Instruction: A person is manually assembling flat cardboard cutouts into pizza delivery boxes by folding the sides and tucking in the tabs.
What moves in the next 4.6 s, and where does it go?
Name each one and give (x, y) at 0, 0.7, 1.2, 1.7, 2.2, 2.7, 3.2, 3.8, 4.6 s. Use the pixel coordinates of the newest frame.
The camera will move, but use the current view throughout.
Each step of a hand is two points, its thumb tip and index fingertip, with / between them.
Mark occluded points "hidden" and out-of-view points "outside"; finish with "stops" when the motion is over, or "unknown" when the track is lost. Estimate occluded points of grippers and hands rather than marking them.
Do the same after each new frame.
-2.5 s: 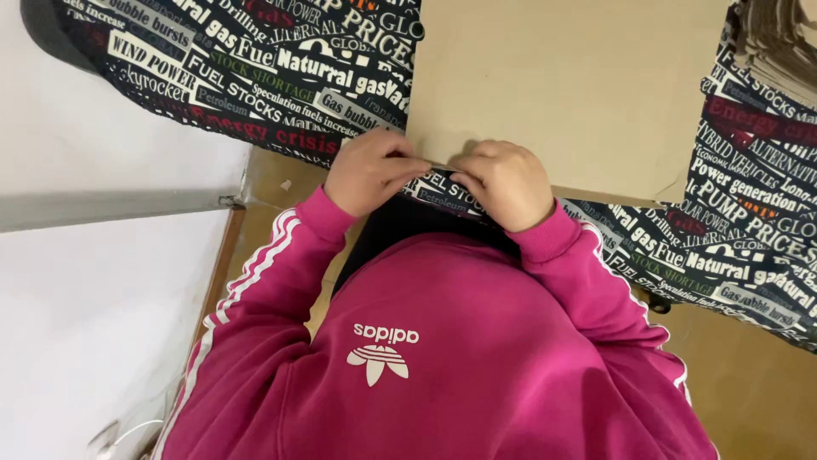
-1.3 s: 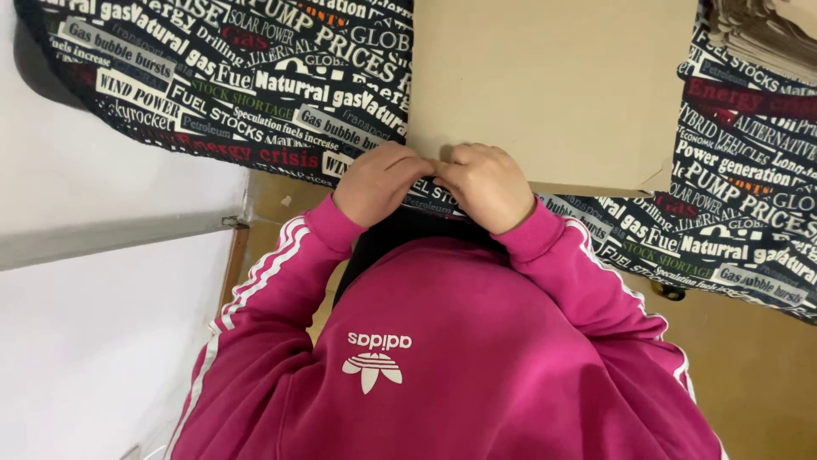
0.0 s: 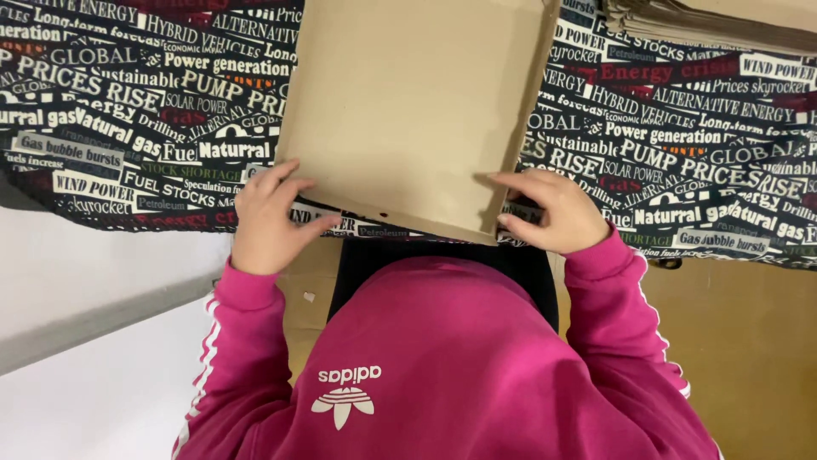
left hand: (335, 214)/(311, 183) outside outside outside outside outside outside outside outside
right hand: (503, 207)/(492, 179) outside outside outside outside outside outside stops

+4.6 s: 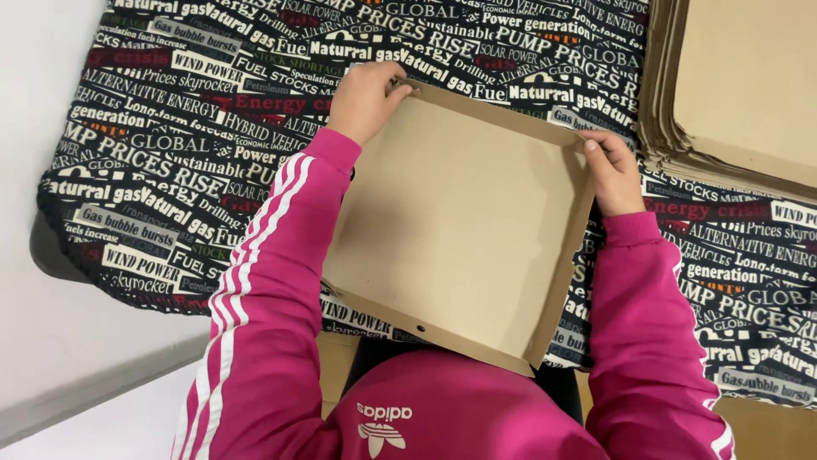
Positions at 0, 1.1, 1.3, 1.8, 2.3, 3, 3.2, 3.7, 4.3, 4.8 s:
brown cardboard pizza box half: (457, 224) (456, 223) (456, 223) (455, 224) (460, 219) (486, 173) (496, 139) (466, 87) (461, 29) (461, 29)
left hand: (408, 89)/(403, 81) (414, 90)/(407, 83) (398, 86)/(401, 78) (406, 93)/(404, 82) (397, 106)/(387, 71) (414, 253)/(422, 251) (415, 196)/(421, 198) (397, 158)/(400, 156) (476, 141)/(483, 115) (464, 199)/(463, 180)
right hand: (589, 143)/(579, 135) (589, 143)/(580, 134) (590, 142)/(580, 134) (589, 143)/(580, 134) (626, 138)/(608, 113) (642, 142)/(660, 111) (652, 141)/(684, 119) (630, 141)/(652, 114) (679, 135)/(692, 122) (678, 142)/(694, 133)

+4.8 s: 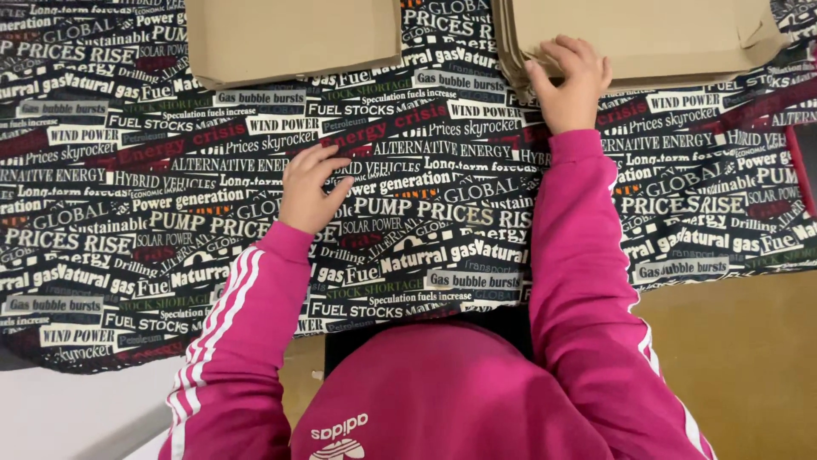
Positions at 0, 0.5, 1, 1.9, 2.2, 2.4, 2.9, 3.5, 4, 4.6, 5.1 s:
brown cardboard pizza box half: (638, 28) (638, 28) (638, 28) (638, 28) (638, 28) (640, 24) (641, 26) (627, 27) (483, 184) (474, 206) (375, 218)
left hand: (351, 178)/(347, 161) (353, 182)/(351, 165) (353, 183)/(352, 164) (352, 186)/(350, 164) (353, 186)/(351, 164) (352, 186)/(350, 165) (353, 186)/(350, 164) (353, 186)/(351, 166) (373, 279)/(369, 253) (404, 355)/(415, 321) (300, 345)/(299, 339)
right hand: (527, 64)/(538, 50) (503, 82)/(526, 55) (509, 73)/(541, 46) (558, 70)/(558, 59) (562, 70)/(557, 61) (565, 67)/(559, 57) (573, 61)/(567, 50) (567, 90)/(561, 85) (421, 337)/(412, 333) (656, 275)/(666, 257) (507, 320)/(511, 280)

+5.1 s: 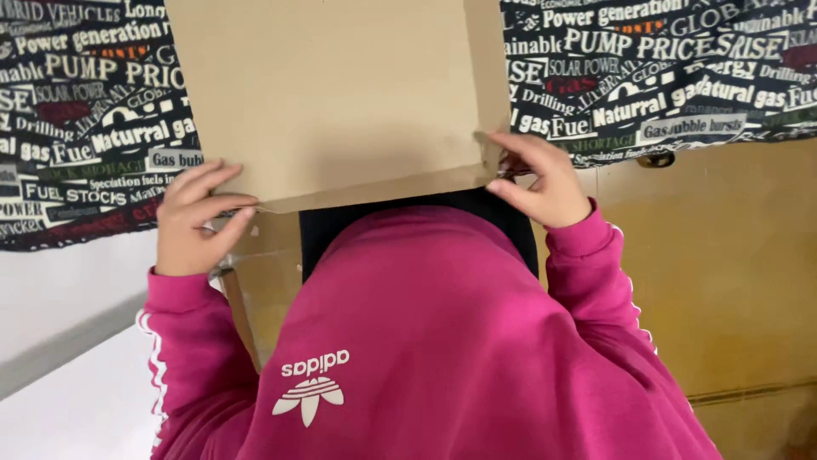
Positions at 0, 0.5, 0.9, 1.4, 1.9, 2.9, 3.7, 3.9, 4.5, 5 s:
brown cardboard pizza box half: (342, 77) (300, 100) (303, 95) (306, 85) (306, 81) (297, 70) (304, 75) (306, 82) (314, 77) (313, 79)
left hand: (256, 210)/(255, 204) (403, 220)/(395, 193) (440, 210)/(431, 202) (445, 199)/(445, 185) (445, 172)/(449, 159) (383, 210)/(382, 201) outside outside stops
right hand: (491, 178)/(499, 131) (448, 163)/(432, 137) (445, 145)/(431, 124) (439, 144)/(426, 120) (451, 127)/(427, 115) (461, 74)/(452, 37) outside outside outside outside

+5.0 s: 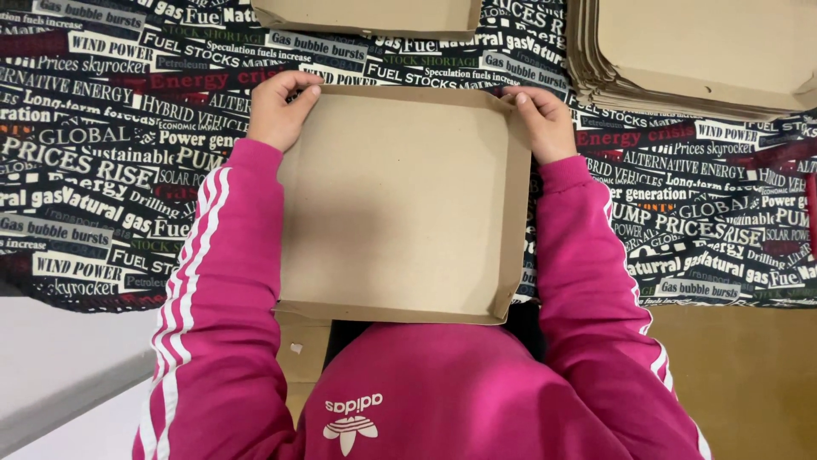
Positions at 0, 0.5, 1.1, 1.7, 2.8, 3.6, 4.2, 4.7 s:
brown cardboard pizza box half: (366, 13) (366, 13) (366, 13) (366, 13) outside outside outside (338, 104)
left hand: (317, 89)/(321, 81) (318, 89)/(321, 81) (282, 107)/(274, 94) (255, 158)/(264, 155) outside outside outside (224, 52)/(211, 24)
right hand: (517, 96)/(506, 91) (493, 114)/(494, 77) (513, 101)/(500, 94) (517, 100)/(506, 93) (506, 31)/(511, 15) (495, 12)/outside (506, 32)/(511, 14) (462, 65)/(470, 32)

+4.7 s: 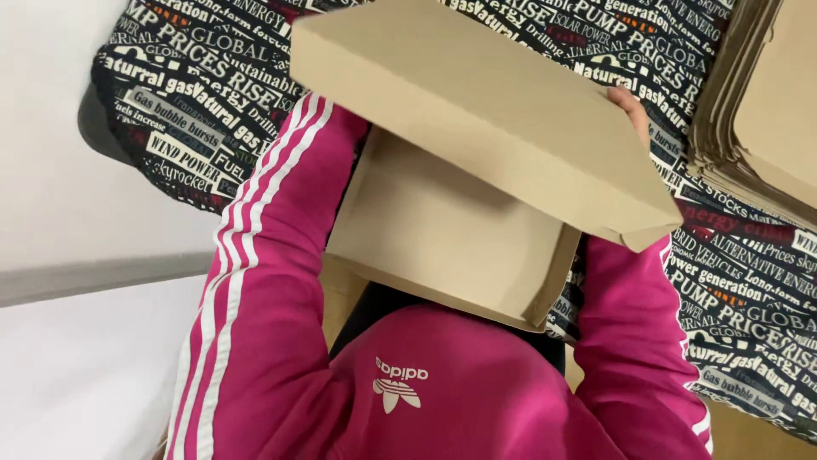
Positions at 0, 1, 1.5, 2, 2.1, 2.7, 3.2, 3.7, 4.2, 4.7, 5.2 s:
brown cardboard pizza box half: (479, 109) (490, 211) (489, 233) (481, 226) (483, 216) (529, 174) (520, 171) (518, 171) (513, 174) (515, 176) (520, 176)
brown cardboard pizza box half: (453, 230) (453, 230) (453, 230) (453, 230) (380, 305) (476, 224) (485, 226) (477, 219) (532, 249) hidden hidden
left hand: (384, 25)/outside (378, 159)/(381, 106) (341, 227)/(363, 195) (330, 331)/(330, 229) (358, 322)/(330, 228) (411, 203)/(379, 139) (397, 182)/(373, 130) (398, 208)/(381, 140) (377, 192)/(381, 163) (368, 189)/(378, 168) (387, 208)/(386, 169)
right hand: (594, 109)/(615, 81) (596, 203)/(632, 167) (563, 305)/(584, 258) (561, 345)/(578, 301) (539, 356)/(577, 302) (563, 259)/(626, 230) (560, 260)/(616, 231) (564, 260)/(612, 231) (566, 261)/(607, 237) (573, 260)/(596, 242) (561, 262)/(583, 239)

